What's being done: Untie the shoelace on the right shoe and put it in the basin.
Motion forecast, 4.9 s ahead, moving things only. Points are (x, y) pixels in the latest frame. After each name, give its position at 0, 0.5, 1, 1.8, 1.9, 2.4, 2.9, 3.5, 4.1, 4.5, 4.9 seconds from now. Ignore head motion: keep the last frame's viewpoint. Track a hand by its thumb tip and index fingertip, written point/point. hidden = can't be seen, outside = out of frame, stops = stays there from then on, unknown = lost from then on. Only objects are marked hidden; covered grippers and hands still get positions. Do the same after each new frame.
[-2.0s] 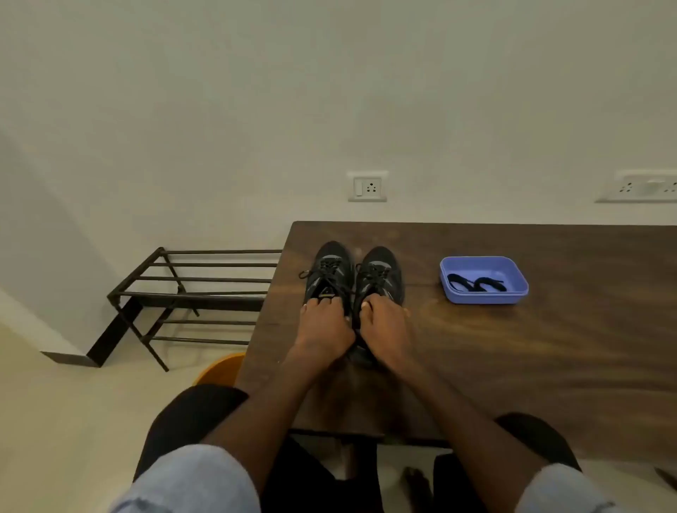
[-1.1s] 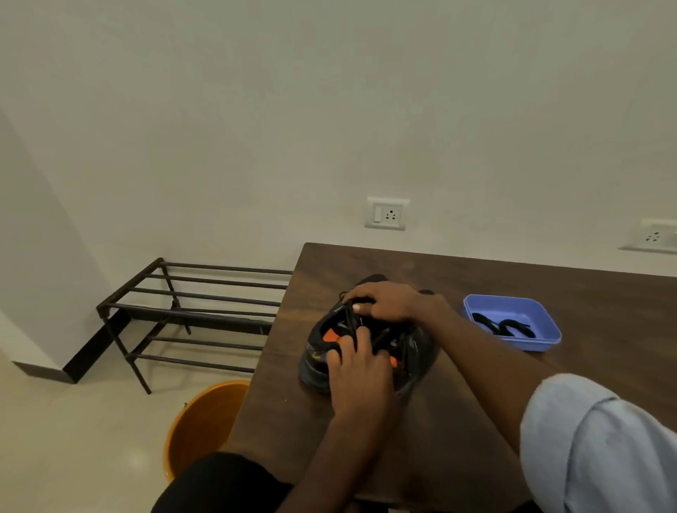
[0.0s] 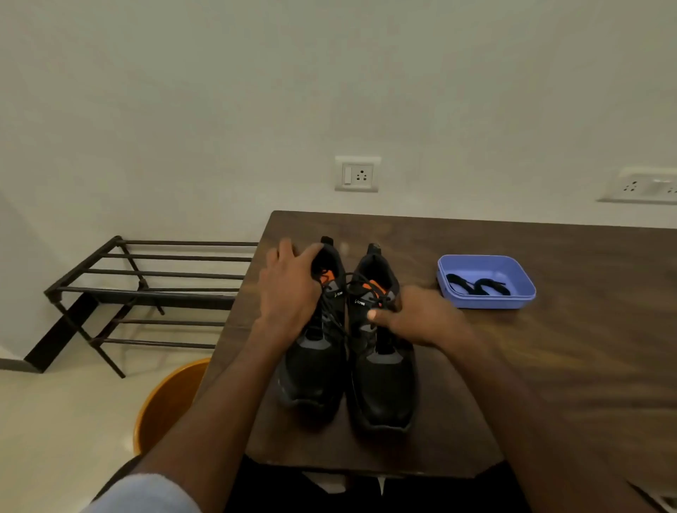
black shoelace: (370, 312) (381, 313) (384, 308) (391, 317) (389, 319) (388, 311) (367, 297) (389, 305) (392, 321) (378, 311) (380, 308)
left hand: (307, 275)/(316, 241) (367, 274)/(378, 272) (359, 264)/(360, 269) (336, 270)/(330, 267) (359, 273)/(357, 267) (376, 286)/(378, 286) (338, 211)/(340, 239) (340, 262)/(352, 256) (381, 297)/(382, 292) (370, 285)/(375, 291) (368, 281)/(373, 288)
right hand: (367, 317)/(387, 315) (395, 308)/(397, 312) (401, 292)/(398, 304) (461, 296)/(472, 302) (445, 302)/(453, 308) (385, 336)/(386, 289) (384, 332)/(384, 290) (404, 230)/(402, 246) (431, 326)/(451, 310) (377, 347)/(377, 285) (377, 341)/(379, 283)

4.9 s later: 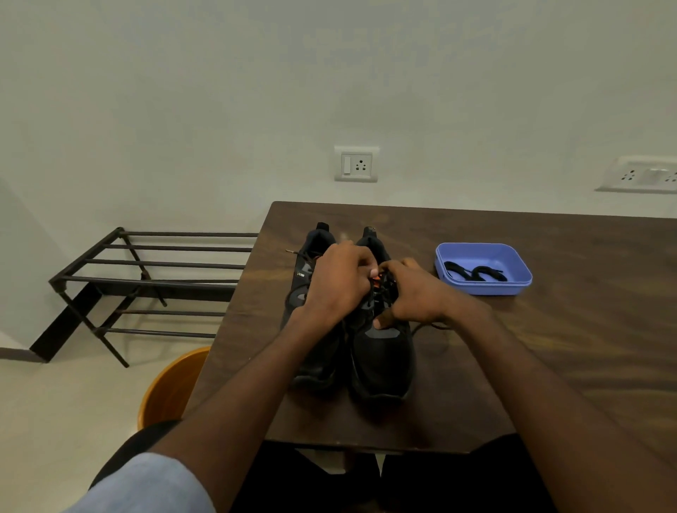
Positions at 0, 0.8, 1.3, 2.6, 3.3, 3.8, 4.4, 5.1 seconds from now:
black shoelace: (378, 291) (377, 292) (376, 292) (356, 285) (365, 289) (364, 291) (377, 295) (383, 286)
left hand: (366, 265)/(371, 272) (362, 270)/(371, 269) (366, 269)/(375, 274) (321, 221)/(330, 220) (355, 261)/(350, 263) (344, 255)/(332, 271) (369, 306)/(368, 260) (379, 296)/(367, 263)
right hand: (375, 324)/(377, 269) (377, 324)/(380, 272) (371, 325)/(379, 273) (376, 319)/(379, 263) (376, 316)/(379, 264) (378, 286)/(374, 273) (389, 274)/(389, 280) (410, 264)/(410, 261)

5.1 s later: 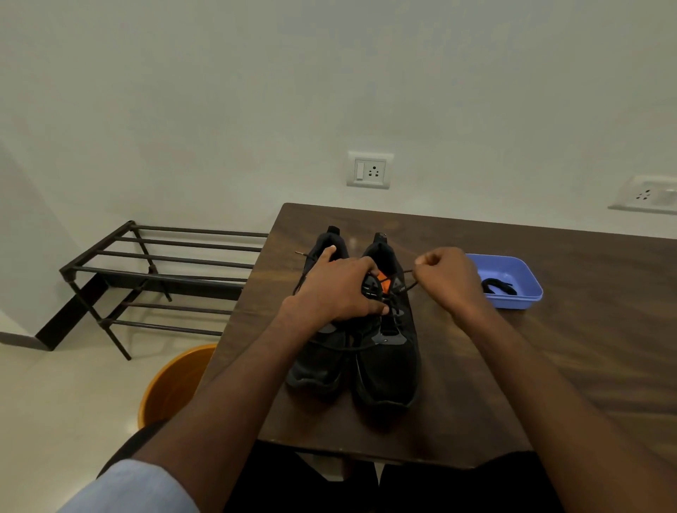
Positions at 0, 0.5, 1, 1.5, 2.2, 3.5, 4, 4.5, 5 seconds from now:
black sneaker with orange tongue: (386, 327) (385, 328) (386, 328) (386, 328) (377, 322) (374, 315) stops
black shoelace: (392, 293) (398, 291) (398, 294) (393, 301) (383, 297) (375, 289) (366, 282) (371, 288) (380, 291)
left hand: (389, 302)/(377, 270) (389, 304)/(375, 268) (390, 304)/(373, 267) (387, 301)/(388, 277) (373, 285)/(374, 291) (371, 245)/(374, 246) (344, 222)/(348, 222) (354, 251)/(364, 255) (377, 286)/(378, 273)
right hand: (422, 272)/(421, 269) (450, 253)/(443, 251) (442, 249)/(433, 254) (401, 288)/(387, 279) (366, 332)/(378, 275) (367, 322)/(381, 261) (368, 320)/(381, 260) (368, 320)/(381, 262) (366, 321)/(376, 266)

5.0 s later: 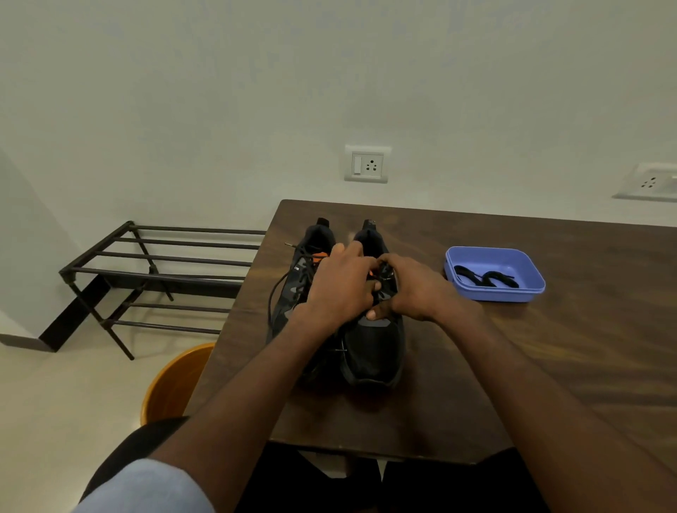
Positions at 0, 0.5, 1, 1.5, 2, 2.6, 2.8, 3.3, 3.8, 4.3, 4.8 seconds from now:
black shoelace: (379, 287) (372, 286) (371, 287) (372, 288) (374, 291) (373, 291) (379, 287) (372, 293) (399, 288) (391, 305) (378, 295)
left hand: (375, 281)/(376, 268) (375, 260)/(362, 278) (363, 293)/(372, 259) (364, 295)/(365, 258) (363, 294)/(363, 257) (364, 295)/(363, 259) (364, 295)/(363, 259) (363, 295)/(363, 260) (366, 294)/(373, 268) (375, 281)/(374, 280) (360, 271)/(365, 279)
right hand: (364, 317)/(374, 261) (366, 315)/(378, 258) (377, 280)/(372, 280) (374, 275)/(370, 269) (385, 269)/(375, 258) (377, 278)/(366, 268) (407, 254)/(398, 263) (374, 278)/(365, 274) (459, 249)/(445, 257) (374, 310)/(374, 257) (369, 338)/(371, 259)

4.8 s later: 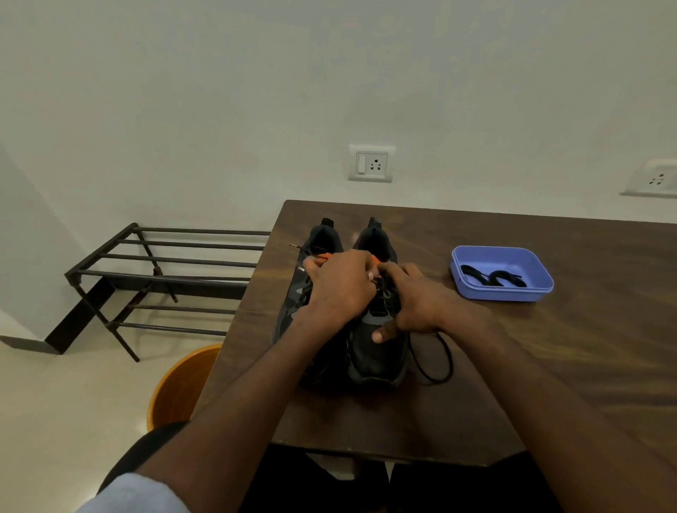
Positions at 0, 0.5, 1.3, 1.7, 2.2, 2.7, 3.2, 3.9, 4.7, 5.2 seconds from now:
black shoelace: (385, 296) (379, 285) (376, 286) (374, 284) (370, 276) (370, 285) (372, 277) (370, 295) (372, 291) (377, 288)
left hand: (367, 272)/(372, 280) (370, 255)/(376, 263) (368, 275)/(368, 269) (370, 239)/(369, 240) (342, 220)/(348, 224) (360, 274)/(358, 279) (346, 245)/(362, 251) (368, 290)/(345, 311) (369, 320)/(369, 263) (367, 319)/(366, 263)
right hand: (376, 340)/(377, 260) (378, 334)/(381, 254) (376, 334)/(380, 253) (376, 335)/(379, 253) (376, 333)/(380, 253) (376, 333)/(383, 255) (379, 331)/(384, 258) (377, 279)/(375, 279) (382, 276)/(378, 270) (393, 268)/(385, 254)

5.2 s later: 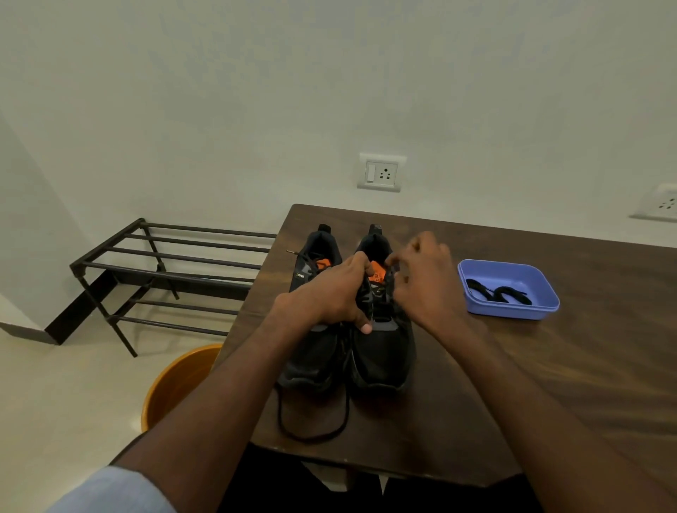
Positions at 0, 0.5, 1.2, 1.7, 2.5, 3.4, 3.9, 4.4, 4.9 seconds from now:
black shoelace: (382, 297) (390, 299) (385, 300) (401, 303) (391, 304) (390, 300) (386, 299) (378, 282) (382, 292)
left hand: (370, 328)/(371, 271) (370, 328)/(372, 274) (369, 328)/(372, 274) (367, 328)/(367, 276) (379, 291)/(376, 295) (385, 287)/(383, 285) (393, 280)/(384, 276) (358, 231)/(373, 236) (369, 261)/(375, 266)
right hand: (398, 277)/(391, 263) (423, 277)/(426, 264) (401, 279)/(392, 255) (461, 266)/(455, 278) (383, 346)/(385, 274) (384, 344)/(388, 265) stops

